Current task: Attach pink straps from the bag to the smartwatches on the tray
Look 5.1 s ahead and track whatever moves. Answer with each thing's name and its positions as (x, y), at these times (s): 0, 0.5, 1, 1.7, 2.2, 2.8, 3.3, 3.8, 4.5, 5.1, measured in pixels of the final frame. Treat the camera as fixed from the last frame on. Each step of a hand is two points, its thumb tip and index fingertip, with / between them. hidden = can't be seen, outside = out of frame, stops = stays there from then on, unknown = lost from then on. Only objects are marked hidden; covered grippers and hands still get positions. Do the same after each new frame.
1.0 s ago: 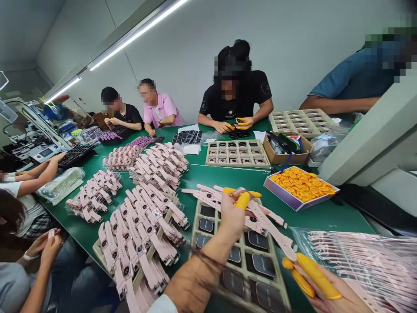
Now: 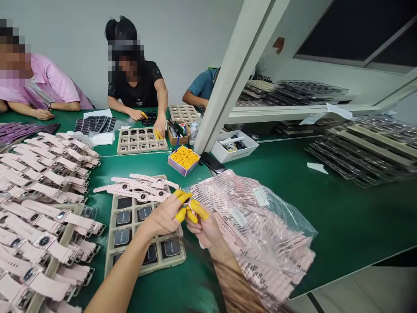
smartwatch body 1: (185, 201) (183, 204) (162, 195) (159, 195) (159, 195) hidden hidden hidden hidden hidden
smartwatch body 2: hidden hidden hidden hidden hidden (175, 199) (182, 202) (182, 205) (141, 178) (186, 202)
pink perforated strap 1: (180, 226) (177, 227) (145, 194) (143, 191) hidden hidden hidden hidden hidden hidden
pink buckle strap 1: (191, 210) (189, 212) (176, 198) (175, 199) (175, 199) hidden hidden hidden hidden hidden
pink perforated strap 2: hidden hidden (201, 233) (199, 232) (189, 213) (184, 219) (187, 215) (193, 225) (162, 197) (177, 225)
left hand: (183, 207)/(194, 197) (182, 209)/(191, 202) (131, 202)/(142, 202) (106, 197)/(110, 196) (165, 212)/(166, 211) (172, 206)/(176, 200) (175, 208)/(191, 199) (184, 209)/(187, 204) (158, 177)/(153, 176) (178, 207)/(195, 198)
right hand: (190, 203)/(192, 212) (187, 204)/(188, 212) (191, 207)/(191, 205) (194, 216)/(195, 210) (195, 204)/(201, 204) (184, 209)/(181, 216) (188, 207)/(188, 216) (189, 205)/(192, 216) (181, 211)/(179, 220) (187, 208)/(189, 217)

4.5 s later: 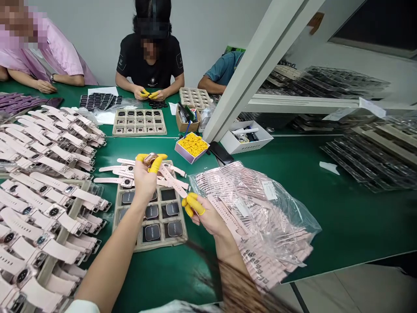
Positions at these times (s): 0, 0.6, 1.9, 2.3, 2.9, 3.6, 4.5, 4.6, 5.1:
smartwatch body 2: (150, 160) (194, 188) (191, 192) (165, 185) (169, 190) (169, 190) hidden hidden hidden
smartwatch body 3: hidden hidden hidden hidden hidden (166, 179) (186, 182) (188, 185) (192, 186)
pink perforated strap 2: (171, 180) (184, 208) hidden (147, 182) (152, 184) hidden hidden hidden hidden
pink buckle strap 2: hidden (198, 197) (198, 203) (181, 191) (184, 196) (184, 196) hidden hidden hidden
left hand: (168, 160)/(162, 158) (185, 192)/(204, 185) (191, 198)/(196, 189) (146, 184)/(155, 184) (147, 191)/(150, 192) (169, 183)/(165, 181) (184, 189)/(194, 179) (185, 189)/(197, 181) (188, 189)/(200, 182)
right hand: (188, 196)/(185, 204) (196, 193)/(197, 202) (195, 194)/(196, 203) (189, 195)/(186, 200) (209, 192)/(209, 188) (227, 185)/(226, 189) (195, 197)/(188, 198) (197, 195)/(190, 199) (201, 191)/(196, 197)

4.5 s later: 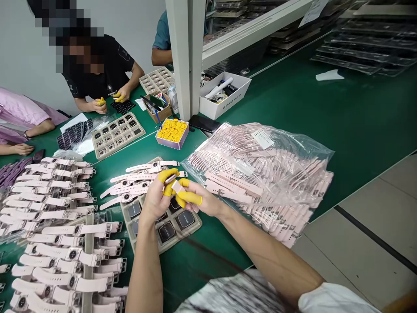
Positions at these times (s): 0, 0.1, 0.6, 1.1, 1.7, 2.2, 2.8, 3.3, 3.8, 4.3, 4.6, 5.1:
smartwatch body 3: (170, 179) (172, 181) (176, 180) (175, 184) (164, 178) (120, 177) (174, 184) (178, 183) (175, 187) (170, 184) (152, 192) (149, 202)
pink perforated strap 3: (178, 188) (178, 187) (182, 186) (181, 186) (179, 183) (153, 183) (180, 204) (183, 204) (161, 200) (144, 196) (136, 194) (130, 203)
pink buckle strap 3: hidden hidden hidden hidden hidden hidden (180, 189) (184, 187) (182, 191) (184, 186) (168, 190) (165, 195)
left hand: (171, 186)/(176, 172) (172, 186)/(180, 174) (174, 186)/(182, 173) (176, 187)/(183, 178) (171, 178)/(164, 175) (135, 171)/(129, 169) (172, 187)/(184, 175) (178, 190)/(184, 175) (175, 194)/(183, 179) (168, 192)/(171, 173) (133, 199)/(138, 196) (130, 202)/(129, 201)
right hand: (178, 193)/(176, 194) (178, 190)/(178, 195) (182, 183)/(183, 189) (180, 184)/(184, 190) (178, 187)/(179, 193) (179, 184)/(181, 190) (178, 189)/(180, 195) (181, 184)/(185, 190) (179, 188)/(182, 194) (178, 186)/(179, 191) (175, 194)/(177, 200) (178, 187)/(179, 185)

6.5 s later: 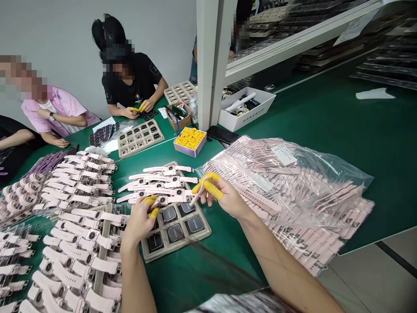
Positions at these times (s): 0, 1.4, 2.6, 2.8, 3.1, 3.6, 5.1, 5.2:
smartwatch body 4: (154, 204) (169, 208) (131, 201) (170, 203) (170, 206) (169, 207) (154, 215) (165, 209)
pink perforated strap 4: (197, 193) (185, 211) (165, 213) (189, 226) (190, 227) (190, 228) (148, 216) (156, 214)
pink buckle strap 4: hidden hidden hidden (184, 208) (184, 207) (184, 208) (175, 214) (186, 201)
left hand: (154, 208)/(157, 202) (173, 213)/(178, 197) (145, 199)/(144, 197) (174, 208)/(176, 196) (175, 211)/(180, 198) (174, 212)/(180, 197) (141, 220)/(149, 217) (135, 221)/(143, 218)
right hand: (204, 181)/(200, 185) (175, 207)/(181, 214) (177, 211)/(182, 217) (177, 208)/(181, 214) (177, 208)/(181, 214) (177, 210)/(181, 215) (182, 211)/(185, 210) (190, 203)/(191, 200)

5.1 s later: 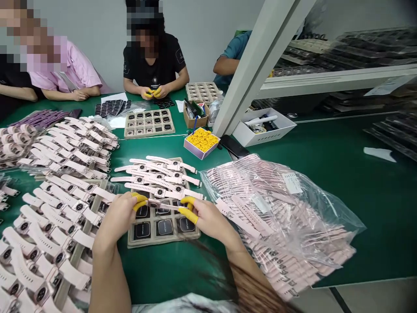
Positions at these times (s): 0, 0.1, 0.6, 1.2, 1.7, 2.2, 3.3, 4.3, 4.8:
smartwatch body 4: (154, 203) (166, 200) (178, 190) (178, 190) (178, 190) hidden hidden hidden hidden
smartwatch body 5: hidden hidden hidden hidden (184, 201) (169, 200) (172, 198) (174, 202) (178, 204)
pink perforated strap 4: (141, 202) (149, 202) (155, 194) hidden hidden hidden hidden hidden hidden
pink buckle strap 4: (171, 207) (184, 198) (195, 195) (195, 195) (195, 195) (195, 195) hidden hidden hidden
pink perforated strap 5: hidden hidden (225, 212) (225, 210) (221, 202) (178, 210) (185, 212) (181, 226) (183, 224)
left hand: (135, 204)/(143, 203) (128, 203)/(136, 202) (127, 193)/(132, 194) (179, 209)/(180, 206) (182, 206)/(183, 201) (173, 204)/(178, 196) (175, 205)/(179, 193) (172, 206)/(183, 195) (176, 209)/(184, 197)
right hand: (181, 206)/(182, 206) (190, 201)/(190, 198) (222, 200)/(226, 199) (230, 201)/(228, 200) (217, 198)/(219, 200) (176, 208)/(177, 212) (179, 200)/(182, 200) (176, 207)/(179, 214) (179, 205)/(184, 212)

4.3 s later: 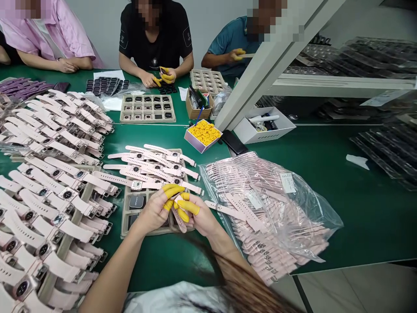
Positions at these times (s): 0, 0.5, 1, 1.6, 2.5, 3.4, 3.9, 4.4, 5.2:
smartwatch body 5: (175, 196) (178, 198) (173, 193) (183, 197) (177, 188) stops
smartwatch body 6: hidden hidden hidden hidden (160, 203) (166, 192) (168, 196) (170, 197) (156, 192)
pink perforated strap 5: (180, 220) (182, 217) (163, 224) (166, 192) (160, 190) hidden hidden hidden hidden
pink buckle strap 5: (180, 201) (184, 200) (186, 200) (198, 199) (193, 193) stops
pink perforated strap 6: hidden hidden hidden hidden hidden (174, 207) (177, 208) (181, 212) (176, 213)
left hand: (171, 199)/(184, 188) (176, 203)/(184, 190) (167, 199)/(173, 181) (156, 190)/(165, 189) (158, 202)/(157, 204) (166, 199)/(173, 186) (166, 202)/(176, 189) (168, 202)/(176, 190) (158, 195)/(157, 191)
right hand: (177, 201)/(178, 207) (179, 199)/(184, 205) (181, 203)/(181, 203) (204, 199)/(203, 200) (230, 189)/(224, 187) (174, 207)/(168, 206) (173, 204)/(173, 211) (178, 199)/(177, 208) (173, 202)/(169, 215)

